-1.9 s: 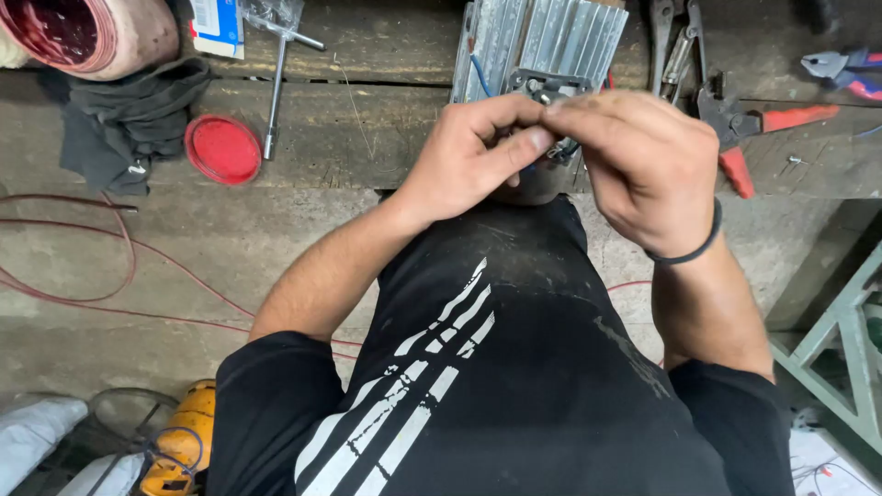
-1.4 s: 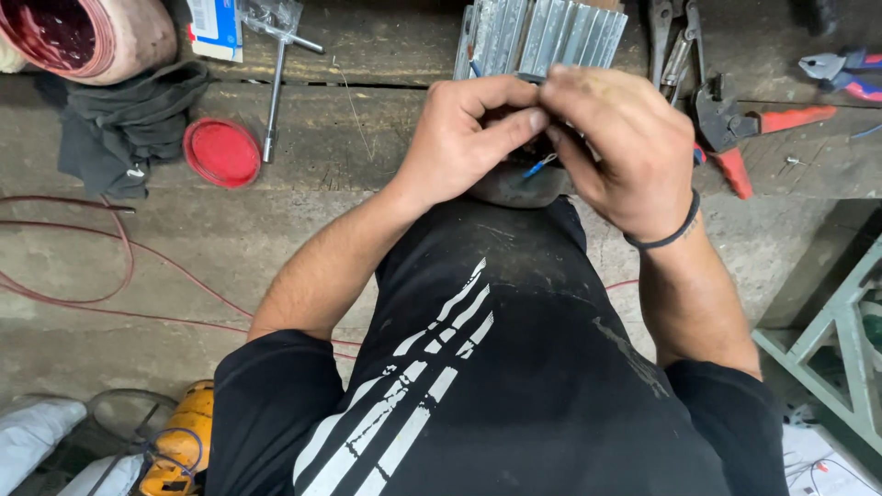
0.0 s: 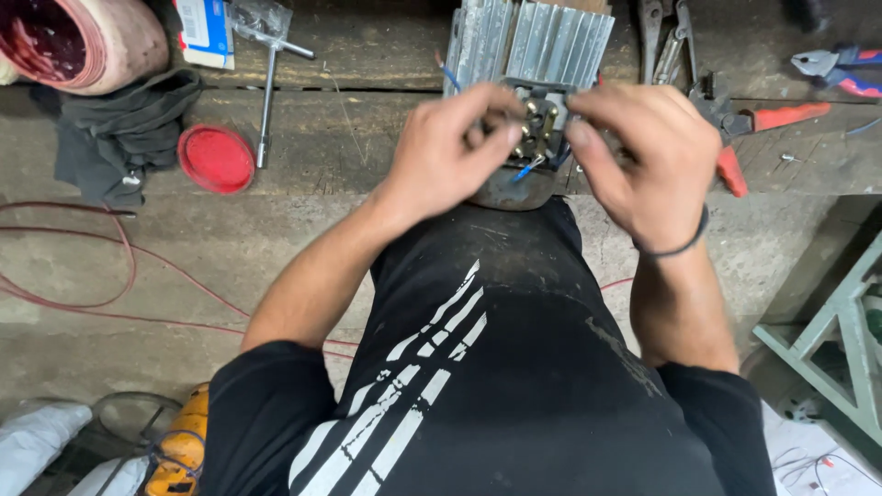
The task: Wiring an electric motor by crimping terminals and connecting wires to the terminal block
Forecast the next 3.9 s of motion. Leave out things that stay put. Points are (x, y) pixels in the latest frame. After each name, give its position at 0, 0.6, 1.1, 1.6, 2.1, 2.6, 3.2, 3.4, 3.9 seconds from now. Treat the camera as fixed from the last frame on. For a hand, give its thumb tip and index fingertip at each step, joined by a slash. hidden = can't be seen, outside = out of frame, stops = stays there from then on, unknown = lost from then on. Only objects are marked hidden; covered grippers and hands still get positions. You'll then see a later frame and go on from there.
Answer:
long blue wire with stripped end: (451, 76) (451, 76) (451, 76) (451, 76) (477, 83) (496, 88) (470, 100) stops
short blue motor lead with ring terminal: (526, 169) (510, 156) (508, 155) (505, 154) (521, 153) (505, 155) (481, 161) stops
left hand: (513, 128)/(520, 115) (471, 145)/(492, 145) (498, 163)/(508, 151) (495, 152)/(507, 144) (501, 155)/(510, 145) (494, 153)/(492, 151) (478, 152)/(471, 152) stops
right hand: (567, 123)/(573, 104) (530, 168)/(528, 149) (515, 166)/(518, 149) (518, 160)/(524, 152) (544, 187)/(544, 155) (876, 187)/(880, 182) (872, 154)/outside (873, 143)/outside outside

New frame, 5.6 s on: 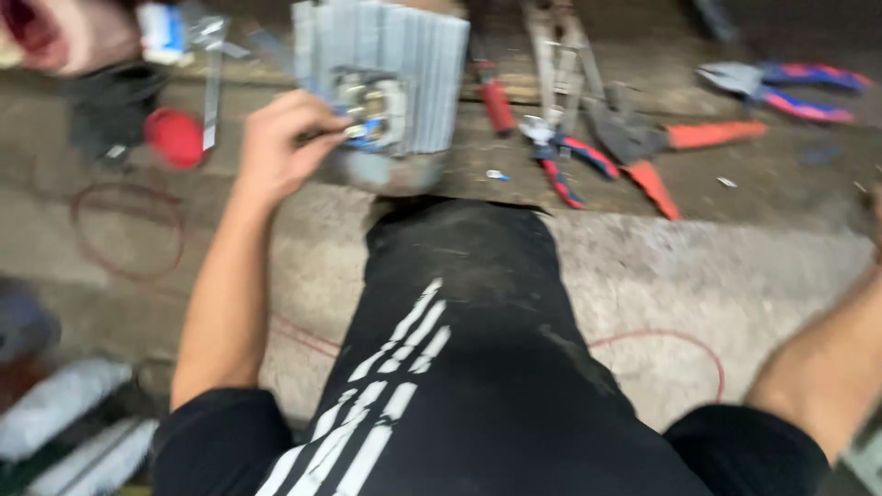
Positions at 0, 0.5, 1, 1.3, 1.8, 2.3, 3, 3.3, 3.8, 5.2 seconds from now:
long blue wire with stripped end: hidden (306, 73) (308, 77) (305, 82) (300, 80) (305, 83) (324, 77) (329, 80) (332, 81) (286, 94)
short blue motor lead with ring terminal: (361, 132) (371, 143) (374, 143) (369, 146) (362, 145) (362, 144) (352, 143) (352, 143) (352, 144) (340, 156)
left hand: (347, 132)/(346, 126) (350, 134)/(345, 132) (349, 134)/(348, 132) (344, 138)/(342, 134) (343, 137)/(337, 135) (342, 134)/(338, 131) (344, 136)/(346, 125) (345, 135)/(344, 126) (347, 133)/(346, 127) (335, 148)/(327, 142)

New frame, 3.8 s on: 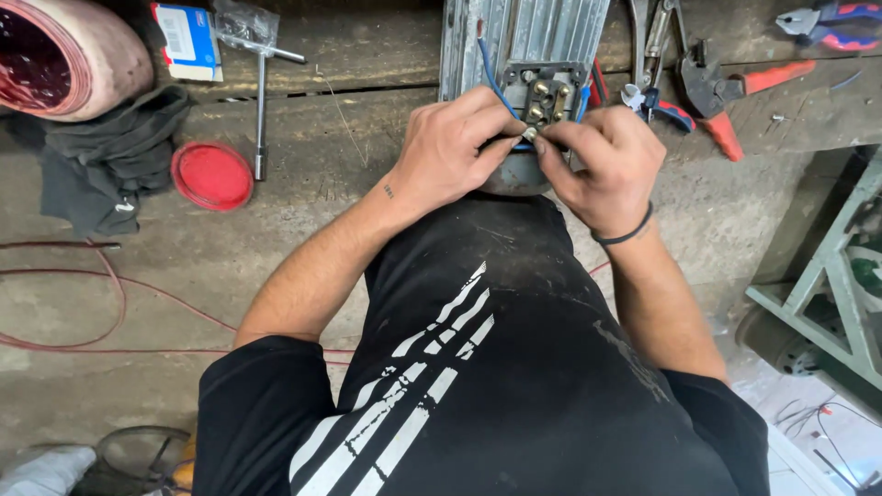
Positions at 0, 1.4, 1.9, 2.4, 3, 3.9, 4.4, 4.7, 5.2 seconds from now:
long blue wire with stripped end: (492, 80) (432, 102) (455, 97) (479, 91) (494, 89) (498, 97) stops
short blue motor lead with ring terminal: (522, 146) (470, 160) (509, 153) (522, 154) stops
left hand: (512, 136)/(514, 129) (466, 153)/(459, 148) (498, 150)/(491, 143) (519, 143)/(516, 131) (512, 137)/(504, 138) stops
right hand: (541, 133)/(550, 130) (844, 108)/(871, 123) outside (534, 178)/(540, 161) (534, 130)/(563, 147) (535, 143)/(547, 135) (537, 145)/(541, 134) (542, 145)/(540, 133) (531, 137)/(552, 140)

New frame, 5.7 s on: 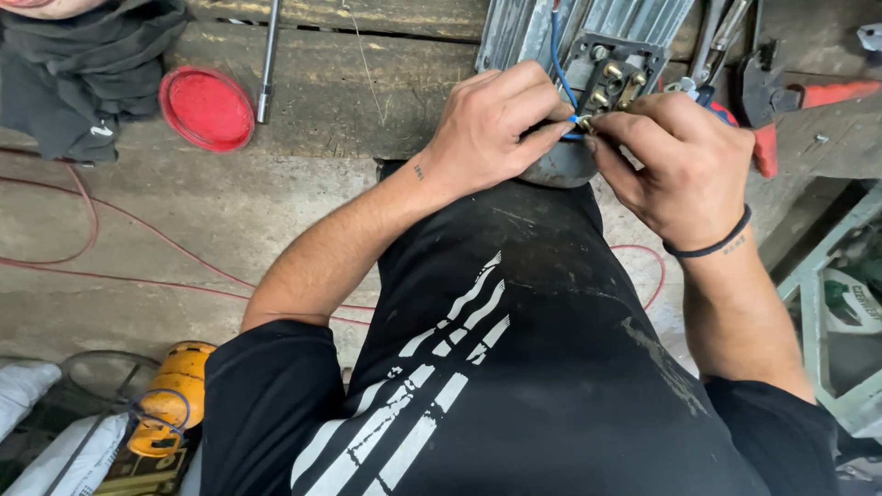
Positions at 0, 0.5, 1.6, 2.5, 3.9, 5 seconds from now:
right hand: (591, 129)/(600, 119) (588, 122)/(605, 120) (564, 157)/(612, 105) (579, 146)/(619, 121) (576, 155)/(623, 112) (581, 138)/(591, 117)

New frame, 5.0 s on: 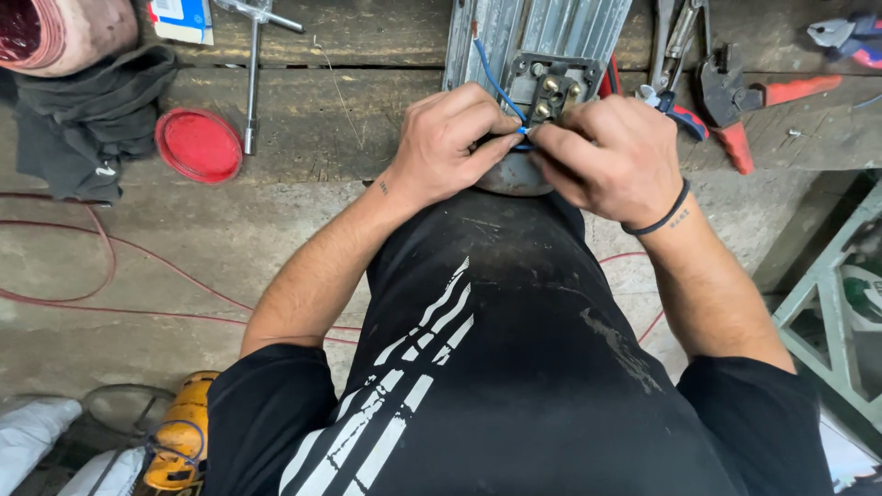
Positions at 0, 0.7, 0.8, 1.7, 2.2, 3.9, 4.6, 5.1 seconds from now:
long blue wire with stripped end: (493, 80) (496, 81) (495, 81) (494, 80) (501, 82) (511, 76) (517, 65) (532, 64)
left hand: (521, 131)/(509, 129) (519, 131)/(515, 128) (521, 129)/(514, 129) (516, 131)/(515, 130) (518, 135)/(518, 128) (571, 144)/(554, 132) (524, 126)/(515, 111) (549, 110)/(545, 103)
right hand: (533, 148)/(540, 128) (524, 160)/(551, 122) (539, 138)/(533, 126) (527, 135)/(553, 130) (539, 137)/(541, 132) outside unknown

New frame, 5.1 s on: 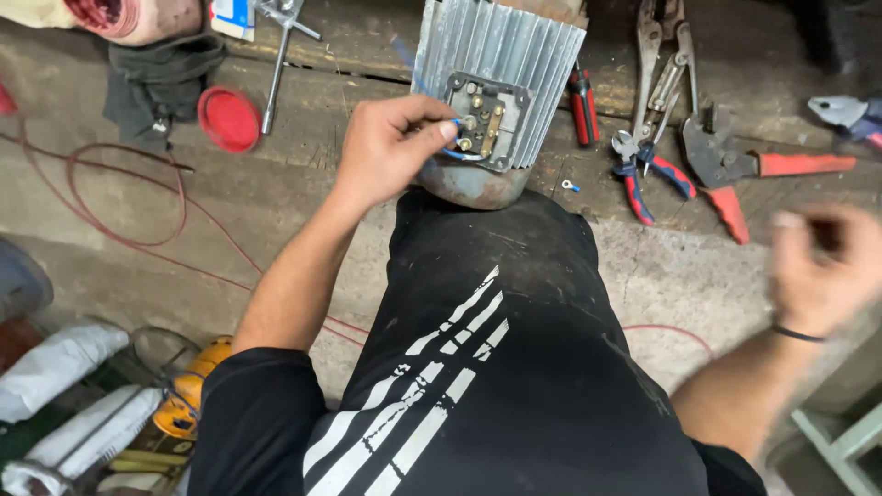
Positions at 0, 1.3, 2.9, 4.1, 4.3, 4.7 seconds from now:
long blue wire with stripped end: (418, 76) (426, 61) (434, 67) (402, 45) stops
left hand: (454, 124)/(458, 119) (463, 131)/(448, 131) (454, 121)/(473, 107) (443, 112)/(452, 106) stops
right hand: (791, 214)/(803, 215) (501, 133)/(500, 124) unknown

